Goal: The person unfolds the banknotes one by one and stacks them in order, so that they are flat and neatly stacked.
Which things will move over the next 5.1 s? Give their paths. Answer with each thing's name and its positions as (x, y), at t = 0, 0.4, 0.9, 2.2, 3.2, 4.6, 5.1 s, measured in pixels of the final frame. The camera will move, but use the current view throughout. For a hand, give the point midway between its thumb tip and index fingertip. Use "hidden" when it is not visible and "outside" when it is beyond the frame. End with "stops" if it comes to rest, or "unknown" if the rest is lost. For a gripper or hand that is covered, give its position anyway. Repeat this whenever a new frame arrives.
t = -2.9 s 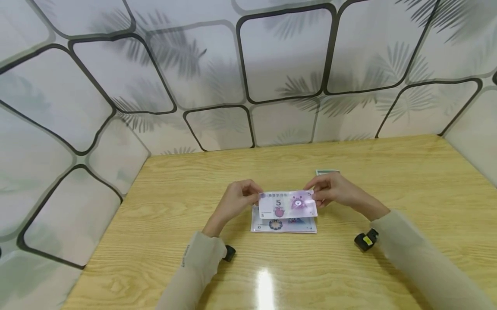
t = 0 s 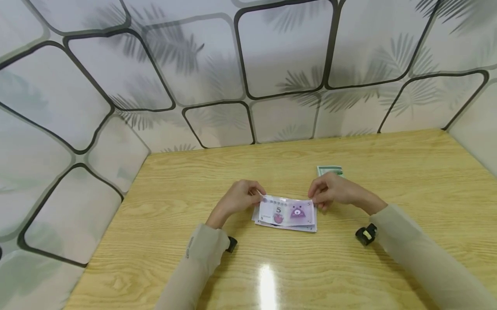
purple 5 banknote: (287, 212) (300, 211) stops
green 2 banknote: (330, 171) (330, 171) (330, 171) (330, 171) (332, 174) (337, 168) (340, 167)
left hand: (263, 197) (263, 193) (278, 180) (307, 169) (313, 168) (332, 170) (316, 163)
right hand: (311, 201) (319, 192) (340, 177) (348, 171) (344, 166) (338, 161) (342, 165)

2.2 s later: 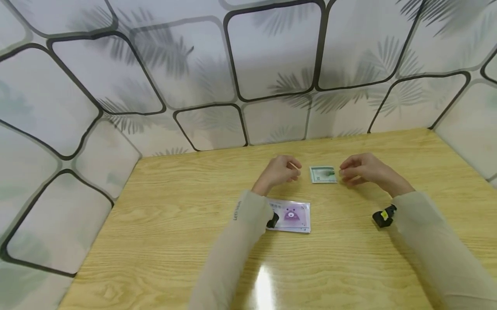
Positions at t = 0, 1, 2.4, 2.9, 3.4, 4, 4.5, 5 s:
green 2 banknote: (323, 175) (323, 175) (328, 169) (330, 168) (321, 164) (316, 165) (311, 169) (309, 171)
left hand: (300, 170) (305, 169) (324, 170) (308, 164) (295, 160) (288, 161) (283, 163) (281, 163)
right hand: (339, 171) (336, 166) (330, 162) (334, 165) (340, 167) (340, 167) (336, 171) (335, 173)

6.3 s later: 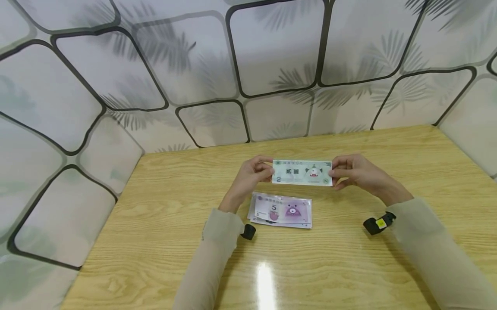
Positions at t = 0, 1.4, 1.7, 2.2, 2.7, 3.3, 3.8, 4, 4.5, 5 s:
purple 5 banknote: (283, 210) (283, 210) (283, 210) (283, 210) (283, 210) (283, 210) (283, 210) (283, 210) (282, 220) (286, 204)
green 2 banknote: (302, 172) (293, 180) (291, 183) (289, 187) (287, 192) (285, 200) (282, 208) (282, 209) (282, 207) (287, 194)
banknote stack with blue 10 note: (287, 226) (287, 226) (287, 226) (287, 226) (287, 226) (287, 226) (287, 226) (287, 226) (283, 222) (286, 207)
left hand: (274, 165) (264, 173) (262, 175) (262, 179) (260, 182) (260, 190) (261, 197) (268, 203) (267, 209) (272, 198)
right hand: (329, 174) (321, 182) (318, 185) (313, 185) (308, 186) (304, 193) (302, 199) (296, 201) (293, 211) (299, 197)

